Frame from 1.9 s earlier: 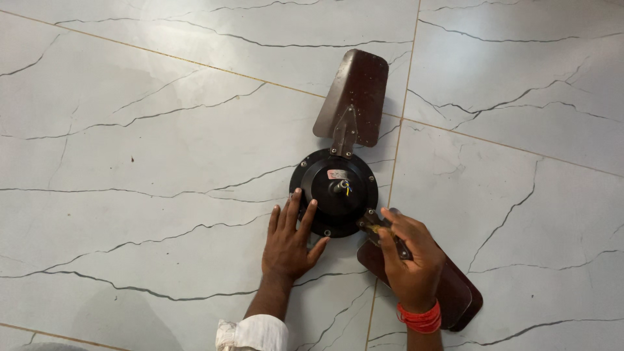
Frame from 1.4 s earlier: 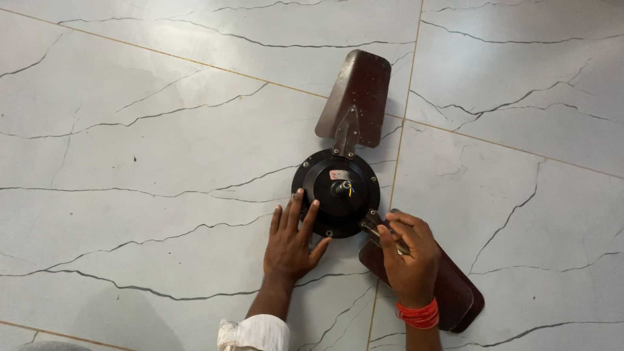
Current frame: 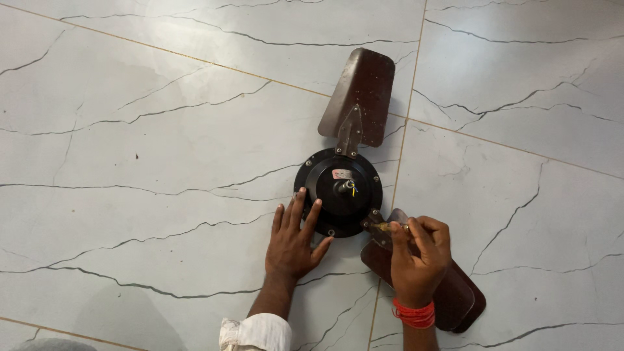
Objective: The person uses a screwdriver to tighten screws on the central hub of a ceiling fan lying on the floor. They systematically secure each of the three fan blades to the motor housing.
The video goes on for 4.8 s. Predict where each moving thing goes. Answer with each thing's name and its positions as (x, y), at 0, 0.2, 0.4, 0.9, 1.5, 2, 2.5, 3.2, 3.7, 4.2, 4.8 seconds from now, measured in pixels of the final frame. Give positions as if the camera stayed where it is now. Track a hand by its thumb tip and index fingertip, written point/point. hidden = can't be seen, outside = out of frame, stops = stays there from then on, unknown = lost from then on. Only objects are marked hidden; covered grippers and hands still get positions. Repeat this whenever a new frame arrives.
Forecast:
right hand: (393, 224)/(406, 218) (398, 224)/(406, 222) (398, 225)/(405, 225) (393, 226)/(402, 225) (400, 225)/(404, 229) (394, 227)/(395, 226) (388, 230)/(396, 233) (397, 230)/(398, 231) (392, 229)/(402, 232) (386, 229)/(393, 227) (397, 230)/(396, 232)

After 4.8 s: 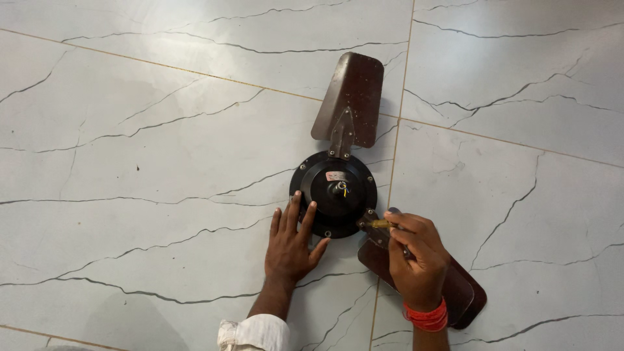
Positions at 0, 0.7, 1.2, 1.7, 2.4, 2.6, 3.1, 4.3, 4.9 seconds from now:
yellow-handled screwdriver: (380, 223) (382, 226) (408, 228) (398, 219) (393, 217) (393, 216) (397, 216) (393, 216) (392, 216)
small silver screw: (361, 224) (359, 227) (352, 256) stops
right hand: (392, 230)/(391, 232) (390, 226)/(399, 227) (421, 222)/(432, 228) (408, 220)/(415, 230) (400, 221)/(407, 229) (398, 220)/(405, 230) (406, 219)/(412, 226) (402, 220)/(413, 228) (403, 219)/(405, 227)

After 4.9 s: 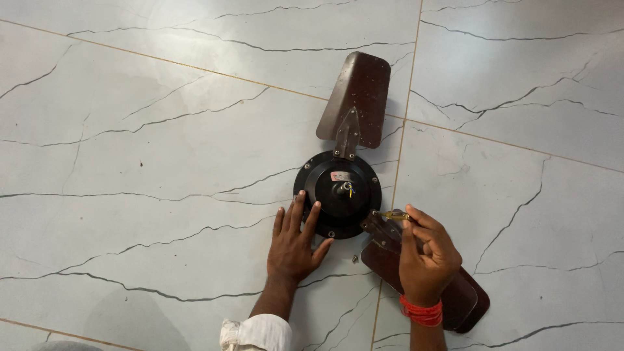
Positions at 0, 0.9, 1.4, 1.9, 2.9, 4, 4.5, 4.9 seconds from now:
yellow-handled screwdriver: (395, 216) (396, 218) (393, 221) (392, 220) (392, 221) (389, 219) (377, 225) (396, 219)
right hand: (406, 220)/(408, 228) (402, 221)/(409, 220) (397, 221)/(409, 228) (396, 221)/(408, 229) (396, 222)/(410, 249) (395, 224)/(395, 219) (370, 230)/(375, 229) (395, 220)/(407, 218)

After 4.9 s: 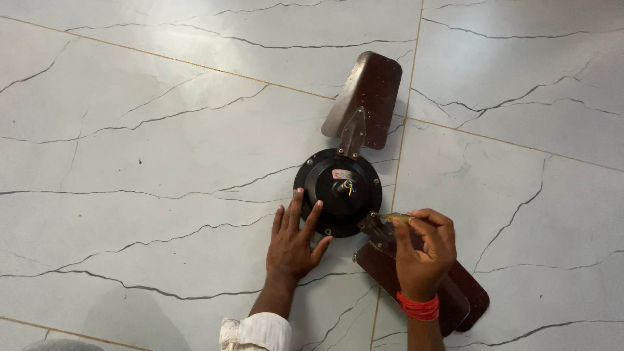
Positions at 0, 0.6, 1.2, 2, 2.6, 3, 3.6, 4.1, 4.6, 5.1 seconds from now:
right hand: (396, 219)/(407, 217) (385, 222)/(397, 222) (395, 220)/(405, 218) (394, 219)/(403, 220) (393, 220)/(405, 243) (389, 224)/(406, 250) (396, 220)/(403, 224) (396, 220)/(409, 237) (386, 217)/(398, 215) (392, 218)/(403, 216)

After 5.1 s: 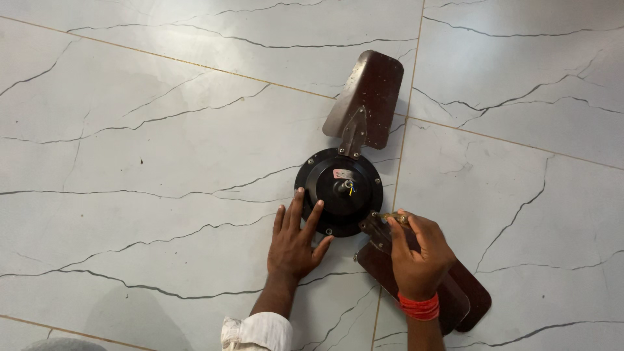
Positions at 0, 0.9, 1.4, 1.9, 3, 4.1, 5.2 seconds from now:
yellow-handled screwdriver: (395, 217) (382, 217) (397, 222) (395, 220) (395, 220) (395, 220) (419, 227)
dark brown fan blade: (412, 277) (412, 277) (412, 277) (412, 277) (412, 277) (412, 277) (430, 259)
right hand: (393, 218)/(405, 215) (378, 219)/(385, 211) (393, 223)/(398, 198) (390, 219)/(405, 213) (390, 218)/(401, 212) (391, 218)/(400, 210) (414, 229)/(422, 232)

